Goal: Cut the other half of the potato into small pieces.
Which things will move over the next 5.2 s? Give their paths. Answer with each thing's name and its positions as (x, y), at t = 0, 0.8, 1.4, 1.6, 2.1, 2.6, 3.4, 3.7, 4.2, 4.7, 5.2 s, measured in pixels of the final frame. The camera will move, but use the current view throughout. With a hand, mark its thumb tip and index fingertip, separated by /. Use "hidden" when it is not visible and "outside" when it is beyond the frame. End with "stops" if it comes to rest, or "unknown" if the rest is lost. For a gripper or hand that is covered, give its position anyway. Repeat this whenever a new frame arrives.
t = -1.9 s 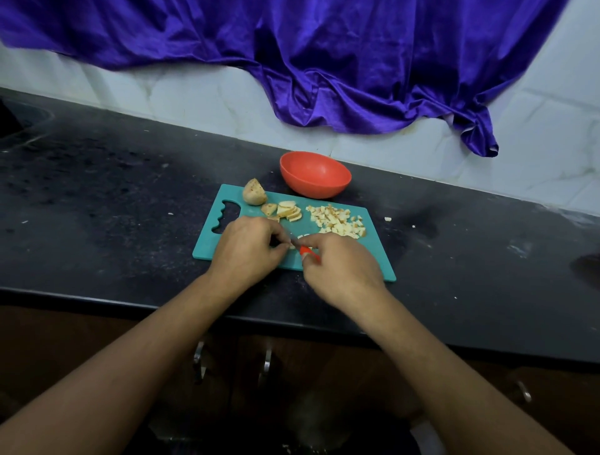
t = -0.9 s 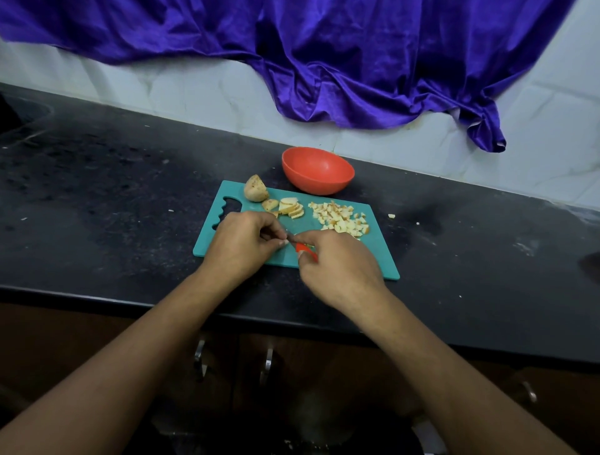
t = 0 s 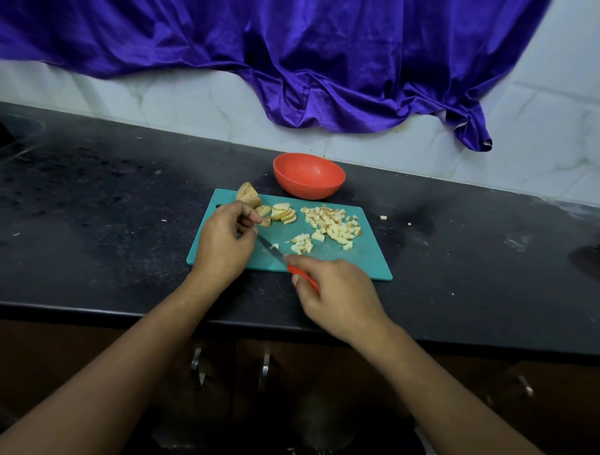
knife with orange handle: (285, 262) (335, 232) (332, 233) (331, 235) (328, 235) (328, 239) (327, 239) (327, 242) (321, 247) (307, 252) (320, 253)
potato slice: (281, 206) (281, 206) (288, 209) (283, 207) (282, 215) (285, 246) (293, 246) (293, 242) (295, 246) stops
potato slice: hidden hidden hidden hidden (279, 199) (275, 228) (279, 224) stops
left hand: (250, 229)/(259, 223) (273, 223)/(278, 220) (291, 213)/(287, 206) (291, 213)/(284, 207) (275, 207)/(276, 199) (276, 231)/(275, 218) (297, 246)/(288, 236) (299, 241)/(287, 233) (294, 244)/(287, 236) (294, 248)/(289, 245) (295, 248)/(287, 248)
right hand: (296, 271)/(284, 247) (342, 241)/(336, 221) (339, 244)/(334, 220) (338, 244)/(333, 221) (334, 245)/(329, 221) (332, 247)/(328, 223) (334, 248)/(328, 225) (334, 251)/(328, 228) (330, 252)/(319, 231) (310, 257)/(301, 234) (327, 256)/(316, 235)

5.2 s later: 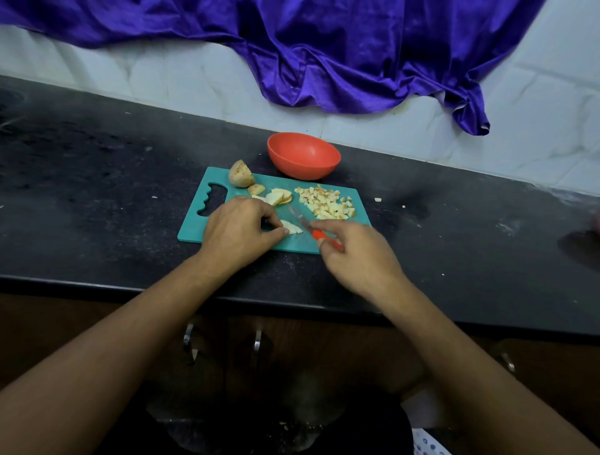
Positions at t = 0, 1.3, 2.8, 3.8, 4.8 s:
knife with orange handle: (313, 231) (290, 237) (327, 224) (321, 238) (305, 239)
left hand: (288, 227)/(280, 226) (278, 228)/(277, 226) (272, 233)/(300, 225) (297, 227)/(293, 220) (290, 228)/(286, 211)
right hand: (320, 234)/(309, 214) (298, 255)/(289, 224) (334, 233)/(330, 212) (324, 243)/(317, 220) (306, 245)/(299, 218)

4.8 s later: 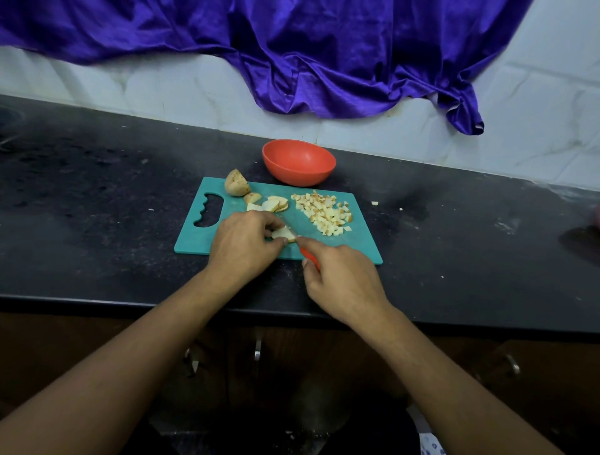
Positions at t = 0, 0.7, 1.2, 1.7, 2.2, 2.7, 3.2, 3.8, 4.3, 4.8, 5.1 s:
knife with orange handle: (302, 247) (290, 236) (314, 245) (293, 243) (289, 242) (308, 239) (308, 245) (320, 226) (319, 230) (317, 231) (309, 236)
potato slice: (284, 234) (279, 234) (280, 235) (279, 236) (278, 237) (276, 235) (304, 231) hidden hidden hidden hidden
potato slice: hidden hidden hidden hidden hidden hidden (270, 205) (271, 204) (290, 226) (283, 233) (287, 231)
left hand: (286, 236)/(282, 219) (284, 236)/(278, 207) (287, 237)/(278, 208) (278, 236)/(271, 206) (277, 235)/(272, 208) (270, 227)/(268, 206) (254, 223)/(260, 204) (277, 210)/(269, 191) (282, 216)/(287, 208) (282, 232)/(284, 221) (286, 229)/(278, 223)
right hand: (303, 253)/(295, 226) (295, 251)/(284, 225) (318, 251)/(309, 229) (296, 247)/(288, 222) (293, 257)/(283, 228) (315, 245)/(305, 222) (316, 251)/(305, 227) (325, 237)/(321, 212) (323, 239)/(318, 212) (320, 239)/(316, 213) (314, 243)/(306, 217)

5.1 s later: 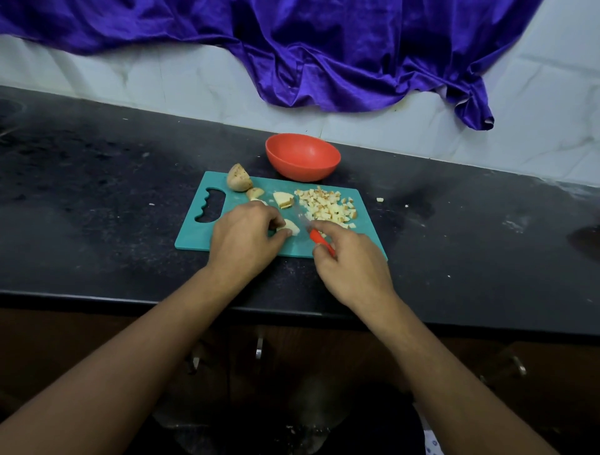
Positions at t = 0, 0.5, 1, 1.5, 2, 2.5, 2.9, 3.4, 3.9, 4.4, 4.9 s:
knife with orange handle: (313, 233) (306, 233) (307, 228) (298, 231) (298, 238) (304, 244) (290, 240) (314, 239) (313, 250) (323, 242) (322, 238)
left hand: (289, 225)/(281, 219) (286, 223)/(282, 219) (284, 223)/(281, 218) (285, 225)/(281, 221) (282, 226)/(281, 221) (281, 227)/(279, 226) (279, 228)/(281, 226) (278, 229)/(279, 226) (278, 227)/(280, 224) (303, 226)/(280, 219) (291, 231)/(287, 213)
right hand: (318, 240)/(310, 213) (310, 243)/(303, 213) (310, 234)/(303, 209) (300, 248)/(296, 217) (301, 245)/(295, 215) (310, 250)/(300, 222) (292, 246)/(287, 217) (319, 247)/(311, 218) (315, 257)/(311, 229) (323, 248)/(318, 219) (326, 244)/(318, 215)

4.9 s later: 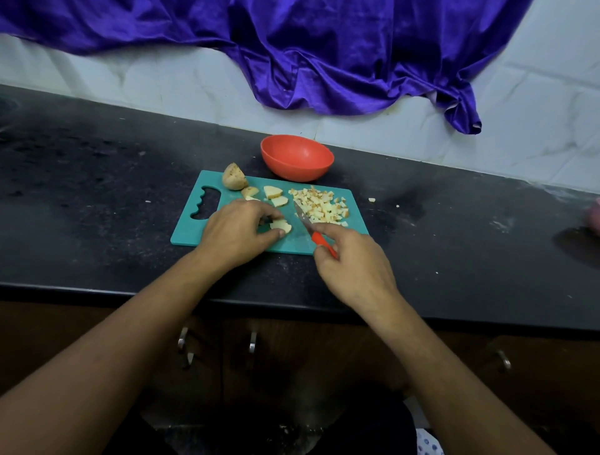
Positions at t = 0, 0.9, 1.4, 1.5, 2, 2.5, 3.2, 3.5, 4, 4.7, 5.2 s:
knife with orange handle: (314, 235) (295, 237) (289, 232) (287, 235) (289, 235) (297, 241) (307, 235) (281, 241) (316, 229) stops
potato slice: (280, 226) (280, 226) (277, 228) (277, 230) (279, 229) (280, 228) (286, 232) (281, 227) (306, 223) hidden hidden
potato slice: (272, 191) (272, 191) (272, 191) (272, 191) (272, 191) (272, 191) (272, 191) (272, 191) (272, 191) (282, 192) (275, 219)
left hand: (285, 228)/(281, 211) (285, 227)/(278, 216) (280, 226)/(275, 217) (278, 227)/(274, 219) (276, 226)/(273, 218) (283, 225)/(280, 213) (288, 225)/(283, 225) (258, 205)/(266, 198) (266, 200)/(268, 195) (285, 187)/(279, 184) (265, 212)/(270, 206)
right hand: (318, 240)/(310, 212) (296, 248)/(290, 219) (291, 239)/(286, 212) (288, 242)/(284, 213) (293, 247)/(285, 218) (300, 248)/(294, 219) (312, 243)/(303, 217) (287, 250)/(279, 223) (321, 237)/(315, 212) stops

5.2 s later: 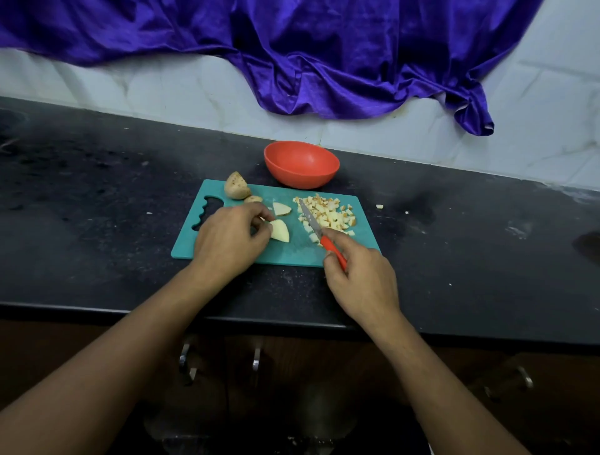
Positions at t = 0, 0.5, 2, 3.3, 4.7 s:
knife with orange handle: (322, 237) (314, 237) (292, 247) (276, 246) (304, 238)
left hand: (268, 223)/(273, 216) (283, 236)/(277, 223) (283, 238)/(274, 229) (271, 239)/(271, 235) (280, 245)/(279, 226)
right hand: (328, 247)/(322, 221) (321, 252)/(315, 227) (300, 261)/(288, 231) (282, 265)/(274, 229) (314, 243)/(295, 222)

